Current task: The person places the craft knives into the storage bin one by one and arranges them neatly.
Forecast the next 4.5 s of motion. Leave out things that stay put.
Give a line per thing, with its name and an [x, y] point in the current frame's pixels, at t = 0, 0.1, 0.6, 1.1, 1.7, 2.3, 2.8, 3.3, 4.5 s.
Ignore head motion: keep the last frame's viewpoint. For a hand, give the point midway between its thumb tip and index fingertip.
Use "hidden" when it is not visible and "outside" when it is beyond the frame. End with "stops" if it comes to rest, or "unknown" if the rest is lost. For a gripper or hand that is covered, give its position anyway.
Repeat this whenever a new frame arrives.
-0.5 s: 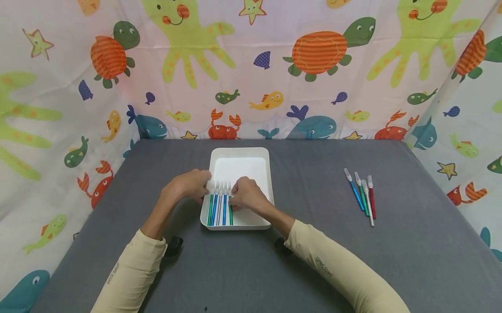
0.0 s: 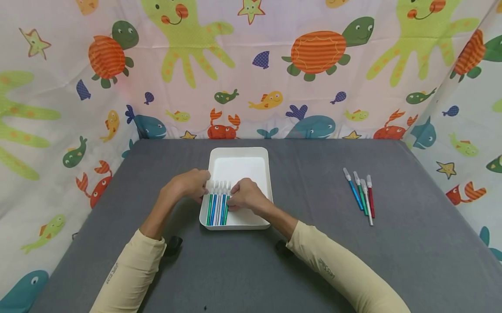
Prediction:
blue craft knife: [353, 189] [353, 189] [353, 189] [353, 189] [353, 189] [353, 189] [353, 189] [351, 190] [312, 185]
right hand: [232, 200] [231, 199] [231, 197] [261, 179] [321, 173] [351, 179] [355, 185] [354, 186] [311, 181]

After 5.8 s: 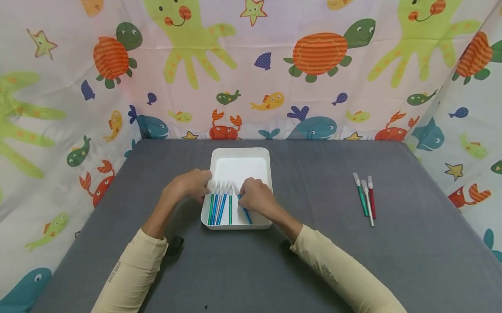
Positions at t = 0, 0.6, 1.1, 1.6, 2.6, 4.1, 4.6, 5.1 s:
blue craft knife: [242, 203] [232, 203] stops
green craft knife: [360, 194] [360, 194] [360, 194] [360, 194] [360, 194] [345, 185] [329, 184] [294, 191]
right hand: [244, 200] [237, 201] [236, 202] [252, 190] [348, 184] [347, 189] [328, 183] [295, 187]

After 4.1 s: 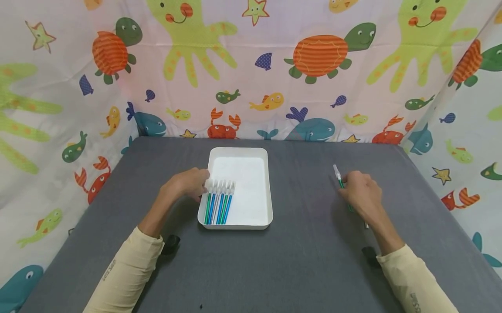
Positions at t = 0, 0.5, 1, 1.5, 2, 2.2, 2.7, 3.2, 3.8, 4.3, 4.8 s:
green craft knife: [343, 187] [327, 186] [292, 191] [257, 199] [244, 203] [239, 203] [232, 204] stops
right hand: [344, 191] [326, 184] [293, 187] [258, 195] [244, 198] [242, 199] [236, 205] [236, 207] [270, 182] [314, 182] [350, 189]

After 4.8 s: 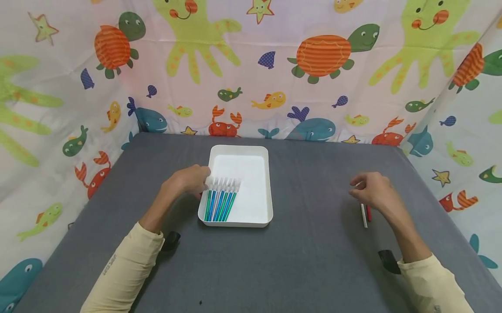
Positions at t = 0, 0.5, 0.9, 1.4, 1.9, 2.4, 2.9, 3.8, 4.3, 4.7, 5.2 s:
silver craft knife: [362, 205] [362, 205] [362, 205] [357, 200] [343, 193] [308, 191] [277, 194] [244, 202] [235, 202] stops
right hand: [350, 189] [363, 204] [363, 205] [358, 199] [343, 191] [309, 190] [280, 190] [249, 200] [239, 202] [243, 201] [280, 187]

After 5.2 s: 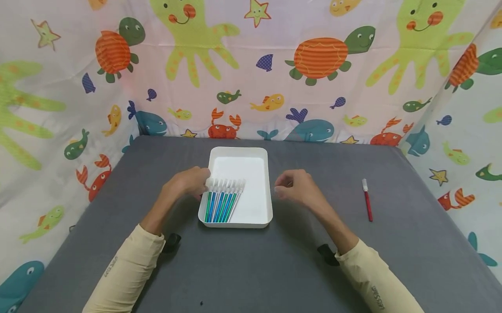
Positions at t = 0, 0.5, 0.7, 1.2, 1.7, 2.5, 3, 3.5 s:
red craft knife: [367, 200] [367, 200] [367, 200] [367, 200] [366, 200] [337, 190] [315, 185] [277, 191]
right hand: [279, 188] [323, 185] [338, 186] [363, 193] [367, 196] [337, 191] [316, 188] [276, 187]

